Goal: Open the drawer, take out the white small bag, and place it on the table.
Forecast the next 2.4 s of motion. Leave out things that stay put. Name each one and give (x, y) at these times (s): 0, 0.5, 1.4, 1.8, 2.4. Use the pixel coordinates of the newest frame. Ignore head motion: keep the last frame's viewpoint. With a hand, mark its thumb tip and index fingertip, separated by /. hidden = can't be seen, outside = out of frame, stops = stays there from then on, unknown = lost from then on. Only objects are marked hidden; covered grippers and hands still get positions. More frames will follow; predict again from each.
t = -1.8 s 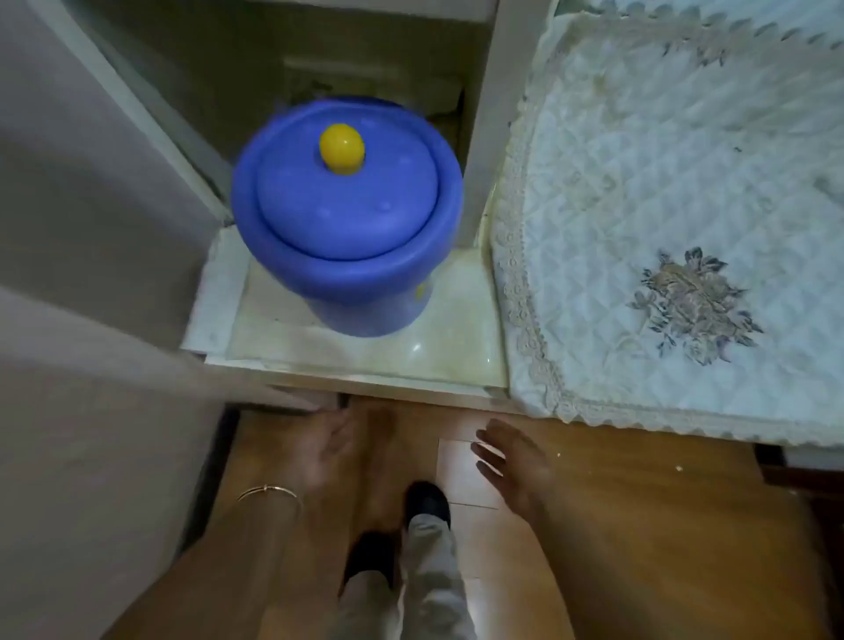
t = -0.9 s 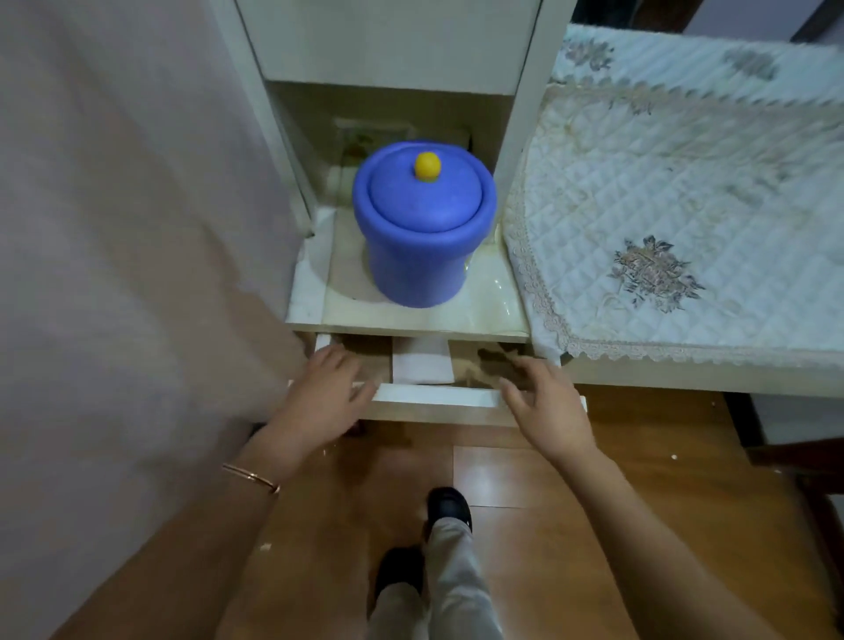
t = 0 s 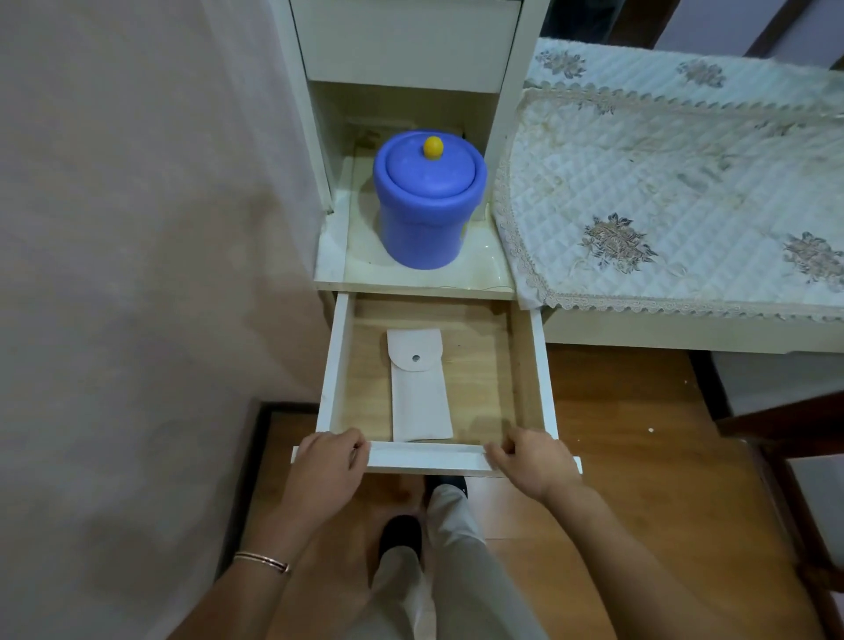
small white pouch: (419, 385) (415, 378) (570, 192) (573, 192) (595, 207)
left hand: (363, 439)/(367, 446) (358, 405)/(336, 358) (372, 402)/(334, 365) (374, 397)/(335, 363) (377, 409)/(359, 380)
right hand: (493, 440)/(514, 461) (410, 406)/(444, 398) (576, 208)/(581, 216) (538, 230)/(566, 207) (503, 387)/(505, 376)

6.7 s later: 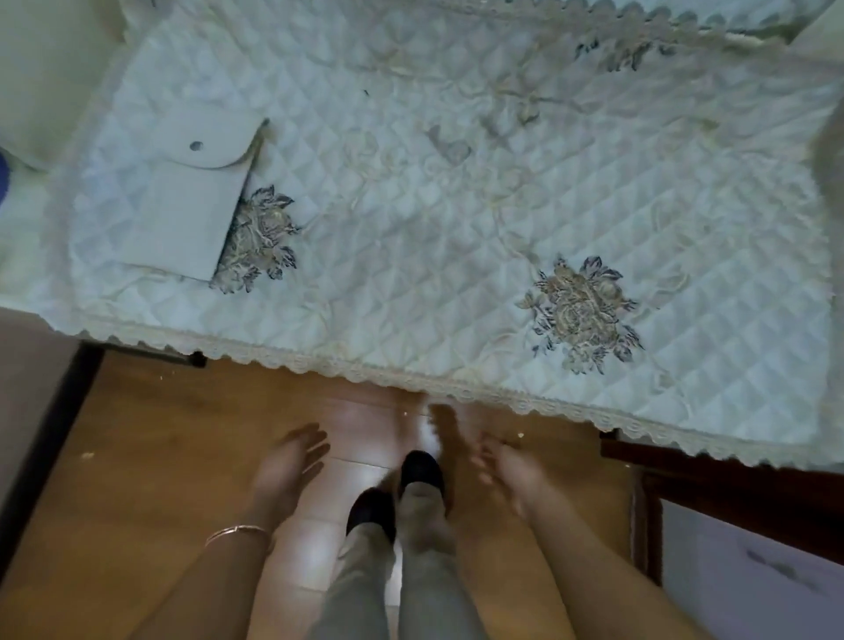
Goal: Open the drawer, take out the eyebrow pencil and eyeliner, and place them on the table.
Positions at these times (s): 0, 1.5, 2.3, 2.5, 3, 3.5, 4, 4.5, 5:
wide white drawer: hidden (363, 482) (348, 577) (348, 577) (348, 577) (348, 577) (348, 577) (346, 567) (349, 541)
black eyeliner pen: hidden outside outside (258, 611) (201, 527) (250, 202) (278, 225) stops
thin silver eyebrow pencil: hidden outside outside (304, 597) (288, 508) (344, 220) (365, 227) stops
left hand: (313, 437)/(323, 427) (233, 505)/(224, 516) (315, 541)/(311, 522) (359, 501)/(341, 478) (292, 478)/(288, 470) (271, 220)/(269, 223) (232, 340)/(240, 326) outside outside/(231, 590)
right hand: (482, 443)/(471, 437) (442, 553)/(445, 559) (396, 565)/(405, 554) (385, 496)/(401, 487) (353, 474)/(361, 476) (358, 213)/(353, 207) (372, 339)/(366, 323) outside outside/(449, 635)

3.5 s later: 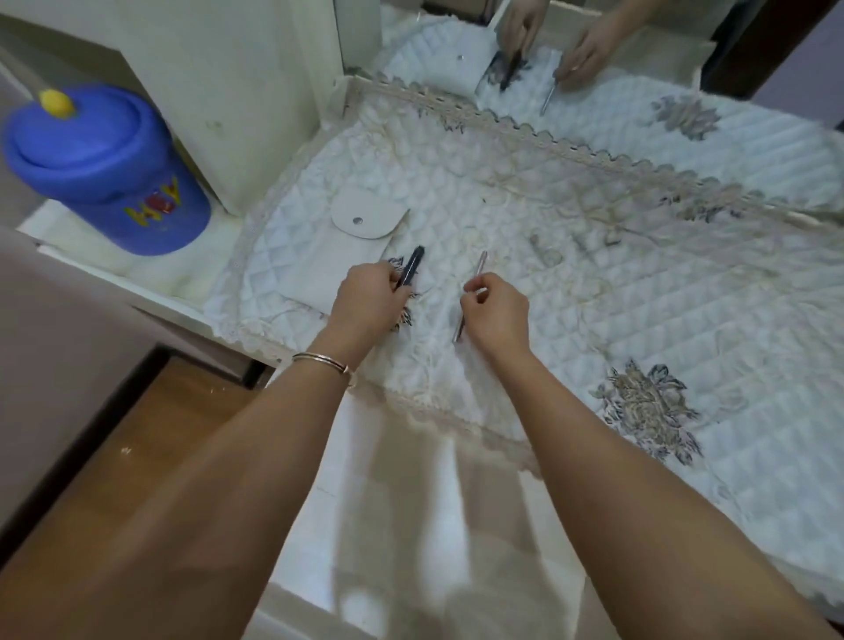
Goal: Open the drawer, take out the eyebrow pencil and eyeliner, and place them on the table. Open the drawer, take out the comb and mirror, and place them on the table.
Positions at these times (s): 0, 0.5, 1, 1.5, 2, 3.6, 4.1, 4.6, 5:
wide white drawer: (429, 561) (429, 561) outside outside (449, 470) (490, 460) stops
left hand: (404, 285)/(397, 286) (358, 373)/(362, 363) outside outside/(296, 601) (365, 442)/(377, 374) unknown
right hand: (473, 293)/(467, 287) (470, 397)/(464, 381) outside outside (527, 525)/(560, 451) outside outside outside outside

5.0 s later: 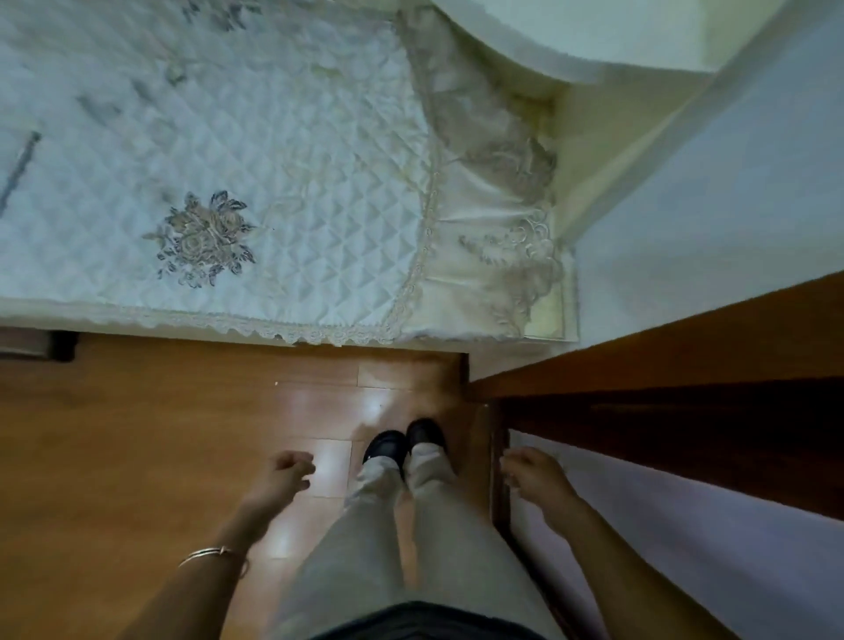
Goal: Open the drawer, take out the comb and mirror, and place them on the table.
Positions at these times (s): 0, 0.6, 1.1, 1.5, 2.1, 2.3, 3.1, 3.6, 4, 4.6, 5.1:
small white drawer with wooden bottom: (422, 346) (427, 348) (411, 400) (413, 408) (409, 494) (407, 514) (412, 492) stops
yellow hand mirror: hidden hidden (371, 370) (371, 370) (371, 370) (371, 370) (378, 414) (369, 434) (175, 244) (165, 198) (172, 204)
small white comb: hidden hidden hidden hidden (417, 541) (417, 541) (418, 415) (404, 422) (273, 305) (267, 212) (280, 216)
left hand: (309, 460)/(318, 460) (348, 352)/(360, 345) (337, 424)/(342, 417) (350, 411)/(333, 389) (325, 497)/(319, 505) (322, 524)/(318, 542) (360, 446)/(348, 428) (350, 447)/(355, 434) (159, 291)/(160, 272) (171, 261)/(166, 252) (319, 460)/(335, 453)
right hand: (500, 462)/(496, 461) (475, 360)/(471, 354) (470, 448)/(469, 438) (487, 405)/(493, 389) (491, 507)/(497, 516) (488, 535)/(492, 544) (410, 411)/(457, 396) (418, 415)/(416, 419) (303, 300)/(287, 295) (296, 232)/(312, 200) (411, 464)/(419, 458)

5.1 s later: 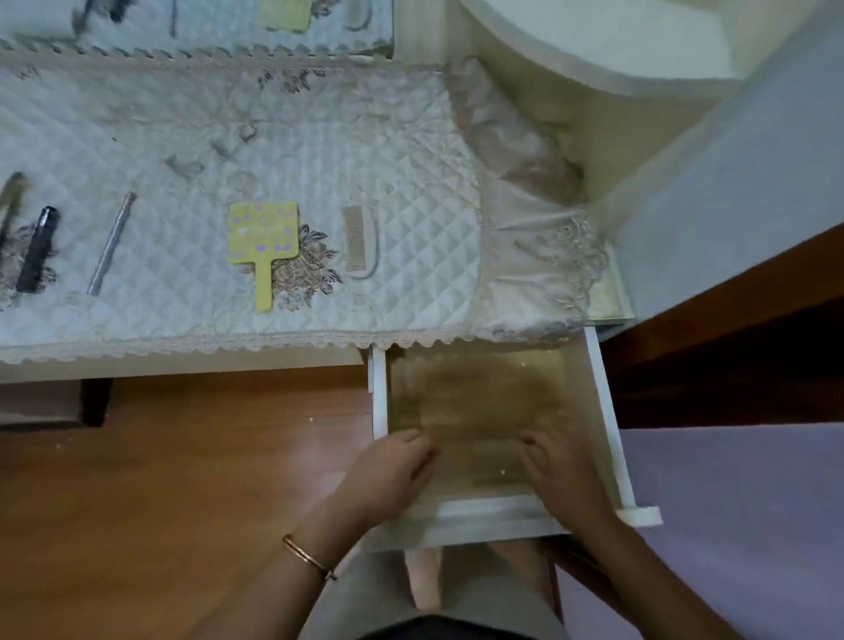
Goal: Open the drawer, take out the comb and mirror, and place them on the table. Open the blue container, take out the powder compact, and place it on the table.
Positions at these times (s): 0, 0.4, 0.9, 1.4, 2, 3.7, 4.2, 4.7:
small white drawer with wooden bottom: (494, 488) (497, 491) (490, 411) (475, 344) (495, 348) hidden hidden hidden
left hand: (435, 451)/(443, 446) (463, 545)/(449, 528) (438, 443)/(431, 409) (409, 332)/(418, 297) (359, 524)/(358, 510) outside unknown
right hand: (515, 446)/(514, 443) (552, 538)/(553, 526) (533, 436)/(543, 390) (523, 337)/(531, 293) (531, 465)/(519, 434) outside outside outside

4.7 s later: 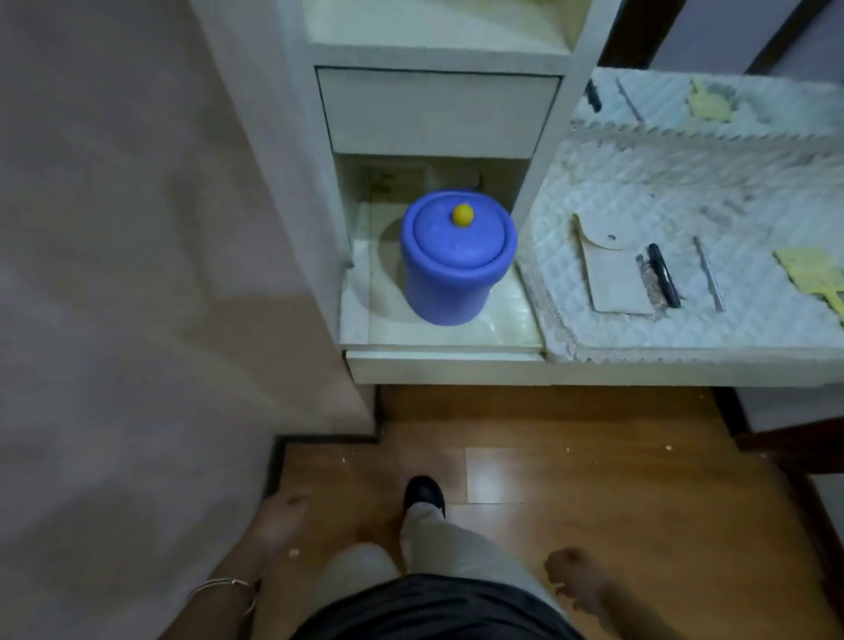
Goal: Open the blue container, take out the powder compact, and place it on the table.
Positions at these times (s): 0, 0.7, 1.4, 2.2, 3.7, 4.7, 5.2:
blue lid with yellow knob: (460, 230) (455, 227) (550, 294) (524, 273) (526, 303) (454, 231) (455, 231)
round white powder compact: hidden hidden (456, 231) (442, 238) (553, 220) stops
left hand: (312, 500)/(318, 500) (459, 266)/(413, 200) (460, 267)/(416, 200) (460, 267)/(415, 199) (438, 236)/(414, 199) (418, 223)/(420, 218) (426, 232)/(415, 219)
right hand: (551, 565)/(554, 583) (450, 217)/(469, 201) (552, 286)/(561, 287) (441, 248)/(450, 251) (541, 275)/(536, 282) (458, 209)/(461, 210) (461, 207)/(465, 210)

